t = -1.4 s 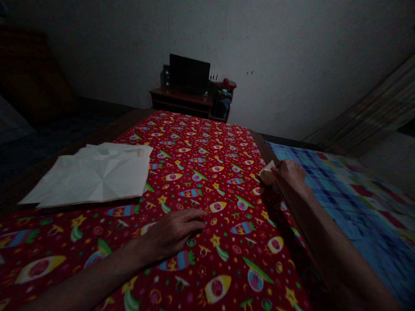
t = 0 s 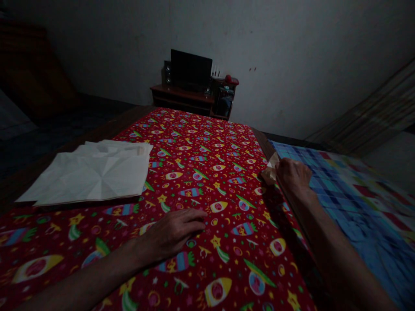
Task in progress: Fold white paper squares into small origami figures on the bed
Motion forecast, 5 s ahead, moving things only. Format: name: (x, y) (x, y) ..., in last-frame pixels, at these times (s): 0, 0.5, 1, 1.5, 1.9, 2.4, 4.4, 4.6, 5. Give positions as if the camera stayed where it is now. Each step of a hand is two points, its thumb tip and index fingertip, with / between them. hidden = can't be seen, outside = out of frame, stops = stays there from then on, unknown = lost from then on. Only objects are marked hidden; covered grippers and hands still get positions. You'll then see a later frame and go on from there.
small white origami figure: (274, 162) (274, 165) (275, 166) (267, 164) (277, 162) (276, 165) hidden (265, 180) (221, 207)
left hand: (197, 229)/(207, 229) (197, 230)/(207, 231) (197, 229)/(207, 230) (196, 229)/(207, 230) (196, 230)/(206, 230) (196, 230)/(206, 231) (196, 227)/(208, 228) (197, 215)/(209, 214) (213, 208)/(213, 209)

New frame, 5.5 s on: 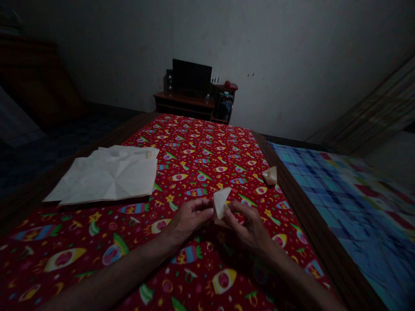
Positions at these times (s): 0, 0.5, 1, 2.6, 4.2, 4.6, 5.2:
small white origami figure: (222, 206) (219, 211) (216, 211) hidden hidden hidden (257, 175)
small tan origami figure: (270, 176) (270, 176) (270, 176) (270, 176) hidden hidden (255, 179)
left hand: (217, 210)/(218, 207) (218, 218)/(212, 221) (220, 221)/(217, 221) (209, 213)/(213, 204) (210, 215)/(215, 213) (210, 216)/(216, 214) (207, 213)/(214, 212)
right hand: (226, 211)/(226, 221) (223, 222)/(219, 227) (222, 213)/(222, 227) unknown

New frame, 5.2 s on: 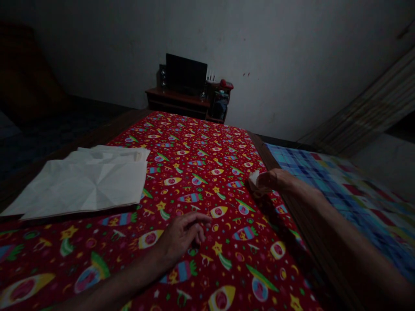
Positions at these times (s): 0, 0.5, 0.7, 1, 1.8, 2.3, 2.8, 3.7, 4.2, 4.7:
small white origami figure: (255, 178) (259, 172) (257, 173) (257, 174) (258, 177) (257, 179) (259, 178) (256, 178) (261, 176) (266, 173)
small tan origami figure: (255, 185) (258, 181) (258, 181) (258, 181) (258, 183) (258, 184) (258, 183) (259, 185) (263, 182) (267, 180)
left hand: (202, 223)/(210, 221) (207, 192)/(216, 190) (225, 170)/(233, 167) (247, 169)/(256, 165) (251, 174)/(253, 178) (251, 174)/(252, 178) (251, 175)/(252, 179) (252, 173)/(256, 172) (234, 178)/(243, 175) (219, 185)/(228, 186)

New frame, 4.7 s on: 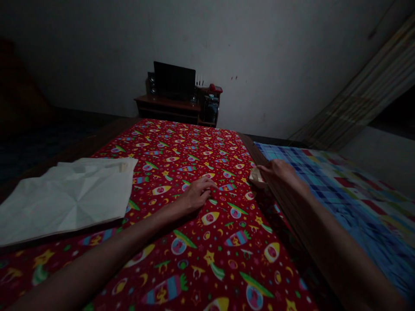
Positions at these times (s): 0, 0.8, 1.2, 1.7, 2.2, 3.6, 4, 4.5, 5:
left hand: (209, 190)/(218, 191) (171, 228)/(183, 233) (172, 228)/(184, 232) (172, 228)/(183, 234) (118, 214)/(131, 203) (128, 217)/(126, 199) (120, 212)/(126, 204) (121, 214)/(124, 209) (130, 217)/(126, 204)
right hand: (261, 164)/(269, 171) (266, 190)/(262, 184) (260, 186)/(260, 190) (267, 181)/(267, 183) (235, 218)/(237, 225) stops

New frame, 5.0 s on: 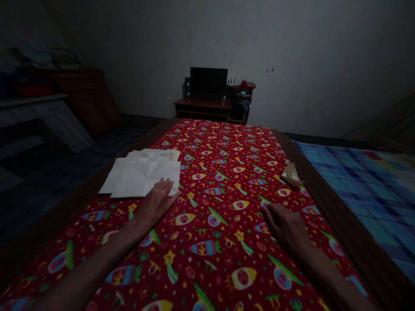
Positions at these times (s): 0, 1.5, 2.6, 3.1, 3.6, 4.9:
white paper square: (148, 176) (148, 177) (160, 167) (244, 221) (229, 233) (229, 212)
left hand: (178, 193)/(174, 184) (172, 188)/(169, 187) (156, 174)/(160, 171) (225, 215)/(233, 214) (200, 233)/(212, 239) (208, 213)/(205, 221)
right hand: (265, 211)/(267, 215) (265, 211)/(268, 217) (264, 212)/(262, 207) (252, 210)/(271, 181) (258, 257)/(248, 249) (249, 215)/(249, 222)

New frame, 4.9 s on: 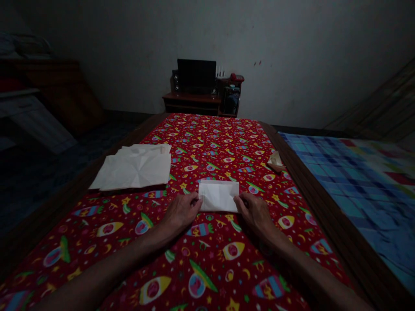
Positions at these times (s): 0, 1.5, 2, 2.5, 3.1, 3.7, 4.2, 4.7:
left hand: (200, 200)/(198, 207) (202, 203)/(196, 211) (201, 203)/(195, 216) (197, 206)/(192, 216) (197, 205)/(192, 213) (199, 205)/(194, 207) (221, 229)/(226, 208) (220, 228)/(226, 210)

